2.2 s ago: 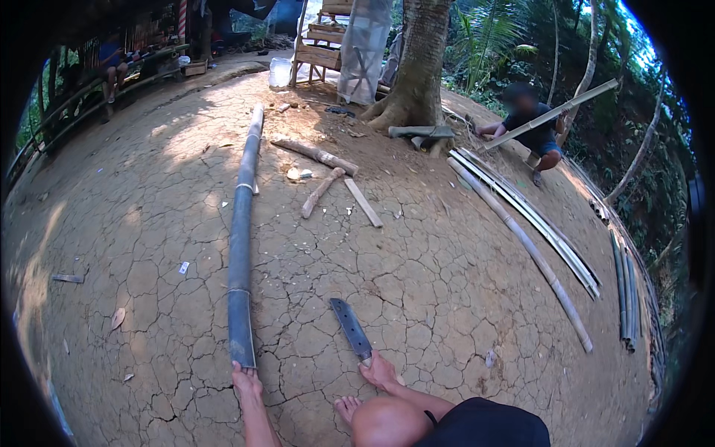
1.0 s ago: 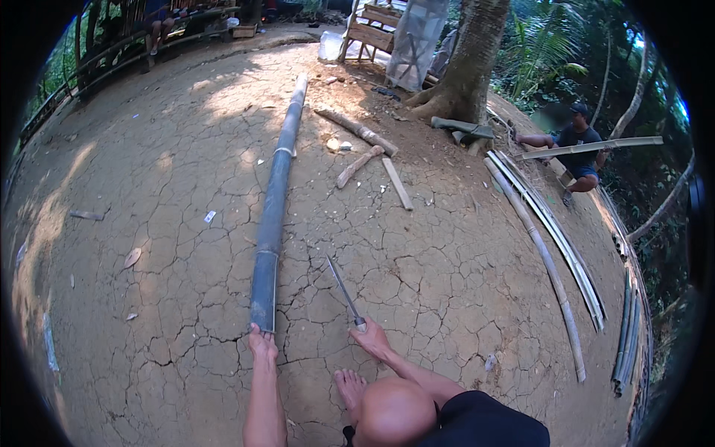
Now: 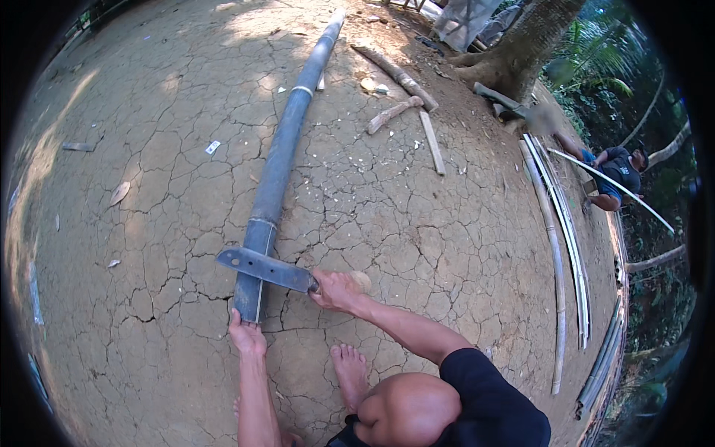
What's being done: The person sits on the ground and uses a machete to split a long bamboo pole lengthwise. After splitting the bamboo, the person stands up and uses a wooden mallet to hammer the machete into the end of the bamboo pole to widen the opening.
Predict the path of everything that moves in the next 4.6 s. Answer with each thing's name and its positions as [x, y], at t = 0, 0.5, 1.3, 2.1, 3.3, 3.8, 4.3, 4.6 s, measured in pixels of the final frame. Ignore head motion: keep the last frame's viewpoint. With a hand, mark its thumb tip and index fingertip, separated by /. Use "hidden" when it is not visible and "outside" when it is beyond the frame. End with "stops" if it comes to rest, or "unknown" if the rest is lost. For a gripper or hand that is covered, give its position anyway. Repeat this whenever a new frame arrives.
long dark green bamboo pole: [279, 156] [284, 148] [286, 148] [277, 175] [272, 191] [278, 164] [282, 185] [288, 184]
machete with holes in the blade: [271, 270] [262, 267] [270, 262] [269, 277] [275, 273] [271, 249] [283, 221] [292, 218]
left hand: [230, 308]/[240, 301] [222, 300]/[232, 293] [233, 298]/[242, 287] [234, 299]/[244, 290] [230, 322]/[239, 315] [227, 317]/[233, 314] [252, 325]/[256, 319] [261, 323]/[263, 316]
right hand: [313, 291]/[319, 280] [301, 289]/[303, 277] [307, 288]/[310, 275] [313, 295]/[316, 281] [322, 272]/[324, 259] [312, 258]/[315, 247] [321, 253]/[325, 244] [328, 246]/[332, 239]

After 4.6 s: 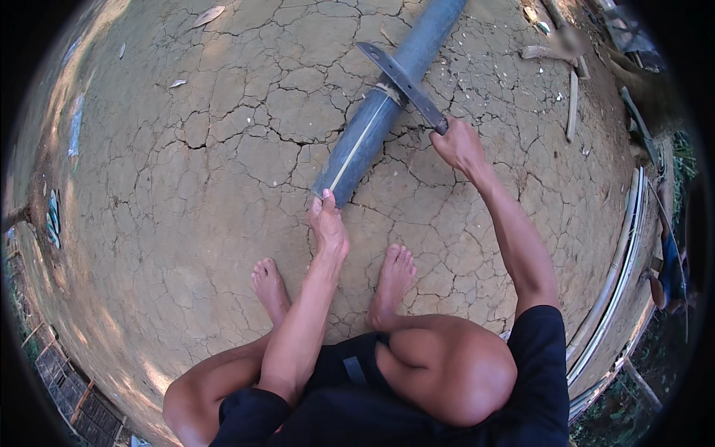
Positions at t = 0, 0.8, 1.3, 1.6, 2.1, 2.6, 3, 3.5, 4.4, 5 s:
long dark green bamboo pole: [418, 51] [426, 53] [439, 42] [441, 37] [443, 39] [444, 47] [425, 52] [422, 54] [420, 43] [426, 54]
machete with holes in the blade: [408, 88] [423, 97] [394, 152] [406, 135] [405, 152] [426, 115] [388, 156] [395, 129] [399, 109] [407, 113]
left hand: [326, 186]/[329, 180] [355, 204]/[356, 198] [357, 208]/[356, 205] [362, 208]/[359, 207] [368, 209]/[361, 207] [363, 212]/[356, 206] [343, 197]/[345, 198] [335, 198]/[340, 197] [333, 194]/[336, 201] [345, 201]/[349, 201]
right hand: [437, 135]/[442, 131] [453, 144]/[458, 139] [441, 173]/[446, 161] [452, 159]/[459, 150] [451, 175]/[458, 161] [449, 160]/[453, 153] [442, 167]/[446, 158] [440, 161]/[444, 154] [425, 157]/[430, 152] [445, 156]/[451, 151]

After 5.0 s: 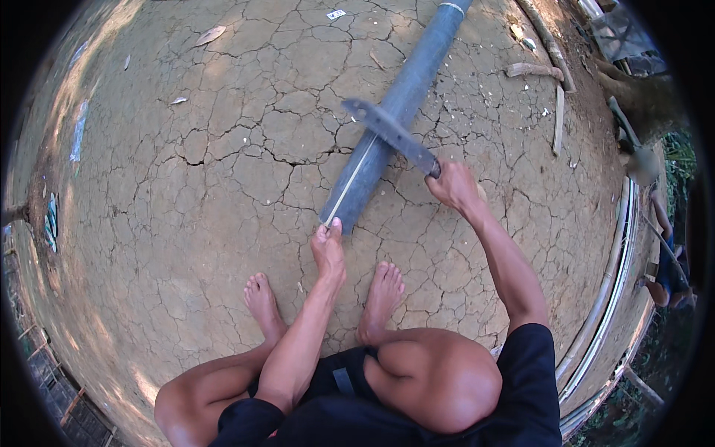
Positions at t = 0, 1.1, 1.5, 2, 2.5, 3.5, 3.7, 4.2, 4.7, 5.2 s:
long dark green bamboo pole: [414, 78] [411, 81] [397, 87] [408, 75] [402, 85] [404, 74] [399, 78] [401, 78] [401, 76] [389, 86]
machete with holes in the blade: [397, 136] [410, 126] [372, 169] [412, 109] [379, 162] [391, 131] [374, 173] [392, 129] [398, 118] [368, 162]
left hand: [336, 220]/[340, 220] [325, 210]/[332, 211] [320, 208]/[326, 210] [314, 206]/[323, 207] [320, 208]/[327, 207] [319, 209]/[321, 208] [320, 210]/[322, 209] [313, 210]/[315, 217] [309, 208]/[315, 211] [305, 205]/[311, 207]
right hand: [432, 177]/[438, 172] [432, 177]/[438, 173] [425, 183]/[430, 174] [427, 163]/[433, 159] [429, 178]/[432, 170] [431, 164]/[436, 159] [430, 173]/[434, 166] [423, 178]/[430, 169] [419, 174]/[425, 166] [414, 184]/[421, 173]

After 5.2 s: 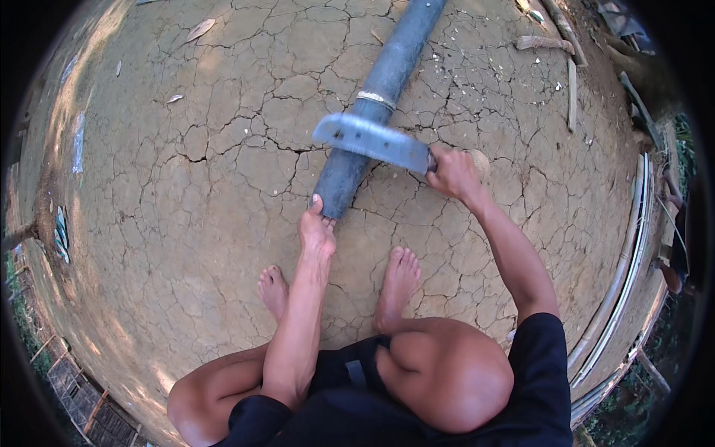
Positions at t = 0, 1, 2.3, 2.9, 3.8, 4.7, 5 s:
machete with holes in the blade: [379, 143] [391, 111] [379, 128] [367, 166] [380, 157] [387, 124] [396, 105]
left hand: [315, 192]/[322, 193] [325, 204]/[322, 199] [330, 208]/[327, 201] [338, 212]/[340, 208] [333, 210]/[338, 209] [324, 205]/[329, 205] [320, 203]/[327, 204]
right hand: [428, 165]/[435, 153] [435, 154]/[439, 148] [427, 153]/[432, 145] [422, 172]/[427, 160] [435, 167]/[439, 157] [426, 164]/[430, 154] [432, 151]/[436, 145]

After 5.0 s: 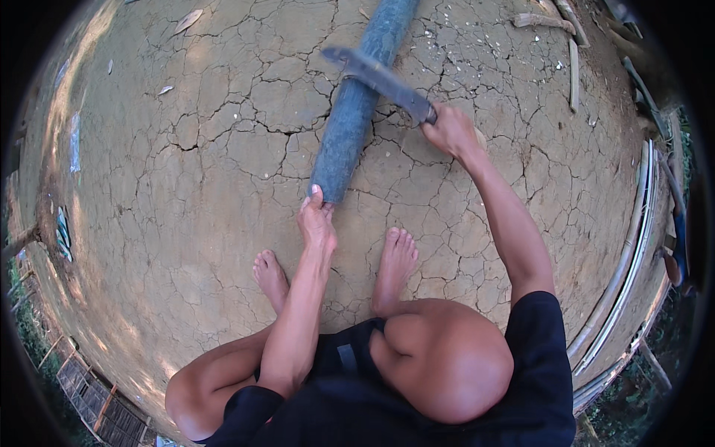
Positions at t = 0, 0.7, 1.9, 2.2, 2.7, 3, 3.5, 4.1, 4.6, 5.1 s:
machete with holes in the blade: [385, 84] [352, 121] [376, 124] [368, 118] [370, 130] [368, 136] [375, 88] [371, 93] [424, 51] [364, 136]
left hand: [312, 186]/[320, 187] [315, 184]/[320, 181] [334, 187]/[337, 188] [321, 184]/[330, 186] [323, 185]/[332, 187] [323, 186]/[331, 187] [312, 180]/[324, 180] [309, 179]/[320, 179] [319, 184]/[328, 182] [341, 190]/[347, 193]
right hand: [425, 128]/[429, 122] [403, 155]/[408, 145] [436, 139]/[440, 131] [424, 140]/[428, 132] [431, 131]/[436, 126] [430, 131]/[434, 124] [421, 127]/[425, 119] [424, 123]/[429, 115] [446, 105]/[449, 108] [422, 163]/[428, 155]

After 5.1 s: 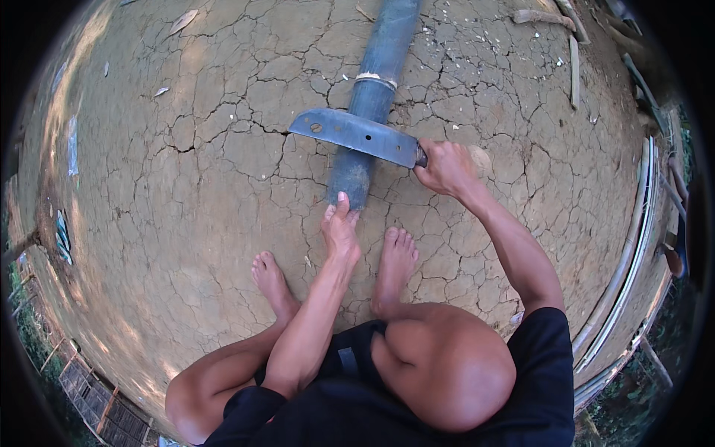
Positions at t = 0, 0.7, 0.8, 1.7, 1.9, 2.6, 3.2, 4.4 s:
long dark green bamboo pole: [387, 49] [388, 50] [392, 39] [387, 36] [382, 49] [372, 50] [394, 27] [408, 17]
machete with holes in the blade: [363, 136] [372, 141] [401, 68] [399, 73] [373, 138] [397, 65] [405, 69] [393, 116]
left hand: [339, 192]/[346, 195] [340, 195]/[346, 196] [340, 195]/[346, 197] [328, 190]/[337, 193] [326, 189]/[335, 192] [313, 185]/[324, 185] [336, 193]/[344, 196] [332, 193]/[345, 190]
right hand: [423, 164]/[428, 156] [438, 135]/[441, 128] [438, 126]/[441, 118] [433, 133]/[438, 125] [432, 145]/[435, 136] [432, 123]/[436, 117] [440, 124]/[445, 116] [442, 148]/[447, 140]

